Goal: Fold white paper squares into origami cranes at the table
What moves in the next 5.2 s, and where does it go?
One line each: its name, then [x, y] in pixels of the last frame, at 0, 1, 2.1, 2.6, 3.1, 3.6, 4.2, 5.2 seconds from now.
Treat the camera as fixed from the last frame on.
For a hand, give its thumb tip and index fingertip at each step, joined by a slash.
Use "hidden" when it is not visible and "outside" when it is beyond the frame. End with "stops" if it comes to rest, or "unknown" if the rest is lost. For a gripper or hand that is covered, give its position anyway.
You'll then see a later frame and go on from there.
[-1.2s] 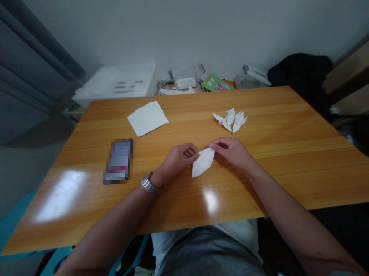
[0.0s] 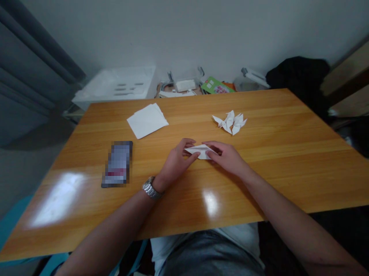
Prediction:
partly folded white origami paper: [201, 152] [203, 153] [202, 153] [200, 155] [201, 156] [203, 162] stops
left hand: [199, 154]/[194, 144] [196, 153]/[200, 149] [198, 153]/[198, 143] [200, 151]/[197, 151] [201, 152]/[197, 151] [206, 161]/[202, 157] stops
right hand: [206, 152]/[201, 145] [209, 153]/[202, 145] [205, 151]/[204, 149] [205, 151]/[203, 150] [208, 147]/[206, 148] [207, 149]/[205, 152] [207, 149]/[203, 154] [208, 147]/[207, 149]

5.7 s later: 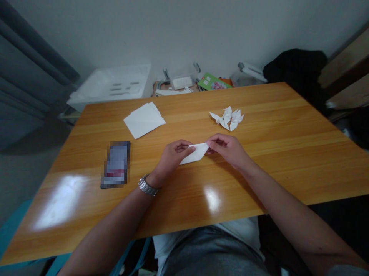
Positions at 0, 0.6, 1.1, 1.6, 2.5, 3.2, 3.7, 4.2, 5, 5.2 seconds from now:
partly folded white origami paper: [196, 153] [197, 159] [195, 157] [194, 155] [200, 160] [202, 152] [202, 154] [201, 161] [197, 151] [197, 150]
left hand: [197, 149]/[193, 148] [201, 154]/[198, 155] [195, 150]/[193, 152] [193, 147]/[191, 150] [198, 153]/[197, 154] [189, 141]/[193, 144] [196, 146]/[193, 149] [198, 154]/[197, 155] [190, 146]/[189, 148] [190, 146]/[189, 148]
right hand: [206, 143]/[207, 145] [200, 153]/[201, 157] [207, 150]/[208, 153] [215, 138]/[212, 144] [200, 154]/[203, 159] [204, 147]/[207, 153] [203, 150]/[204, 154] [201, 154]/[201, 159] [207, 149]/[207, 156] [209, 147]/[209, 153]

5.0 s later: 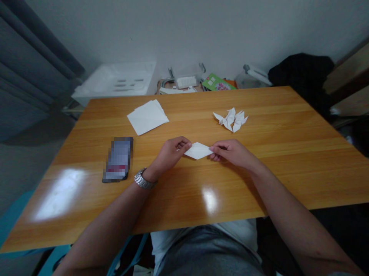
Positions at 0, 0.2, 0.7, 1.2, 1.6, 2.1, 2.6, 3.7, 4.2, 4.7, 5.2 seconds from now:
left hand: [192, 145]/[191, 147] [192, 145]/[191, 147] [189, 142]/[189, 143] [196, 154]/[199, 143] [198, 159]/[200, 145] [198, 160]/[200, 144] [193, 161]/[194, 145] [189, 157]/[187, 146] [190, 147]/[186, 147] [190, 150]/[192, 147] [192, 148]/[193, 147]
right hand: [209, 148]/[209, 156] [211, 147]/[210, 153] [213, 144]/[211, 147] [210, 142]/[209, 148] [201, 147]/[199, 135] [197, 151]/[198, 136] [196, 152]/[197, 136] [212, 148]/[212, 135] [202, 148]/[200, 145] stops

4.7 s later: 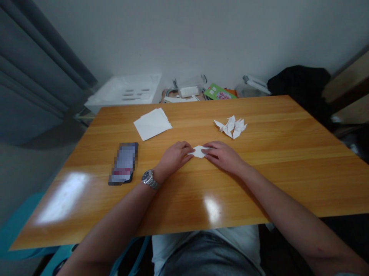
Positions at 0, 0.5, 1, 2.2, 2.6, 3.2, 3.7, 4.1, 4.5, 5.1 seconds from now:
left hand: [192, 155]/[194, 152] [193, 153]/[194, 153] [194, 152]/[197, 149] [198, 162]/[200, 152] [197, 163]/[199, 153] [191, 155]/[197, 153] [191, 155]/[195, 150] [193, 157]/[193, 151] [195, 159]/[194, 152] [194, 167]/[197, 162]
right hand: [206, 155]/[201, 153] [206, 153]/[201, 151] [208, 149]/[204, 148] [204, 161]/[200, 154] [205, 161]/[201, 156] [205, 158]/[201, 155] [204, 158]/[198, 154] [203, 159]/[203, 161] [202, 160]/[203, 160] [203, 159]/[200, 160]

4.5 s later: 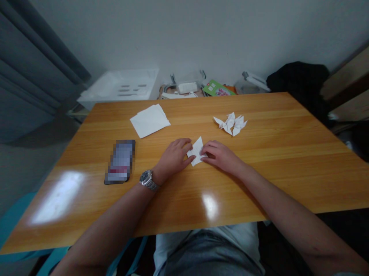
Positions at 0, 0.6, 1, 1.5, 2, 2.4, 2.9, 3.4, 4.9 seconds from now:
left hand: [194, 157]/[194, 150] [193, 165]/[196, 160] [194, 166]/[196, 161] [194, 164]/[195, 161] [195, 163]/[194, 163] [195, 157]/[196, 157] [193, 155]/[194, 153] [195, 154]/[194, 154] [191, 147]/[190, 143]
right hand: [201, 158]/[202, 158] [203, 157]/[199, 158] [202, 163]/[198, 158] [202, 162]/[198, 158] [201, 162]/[197, 159] [200, 161]/[196, 155] [201, 156]/[198, 156] [201, 153]/[199, 154] [199, 148]/[198, 143]

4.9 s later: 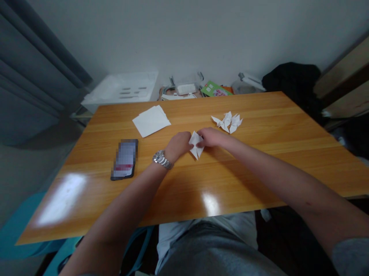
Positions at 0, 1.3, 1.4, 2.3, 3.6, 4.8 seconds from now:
left hand: [191, 144]/[190, 141] [194, 141]/[196, 136] [193, 143]/[196, 138] [194, 146]/[192, 144] [195, 145]/[196, 144] [199, 148]/[198, 136]

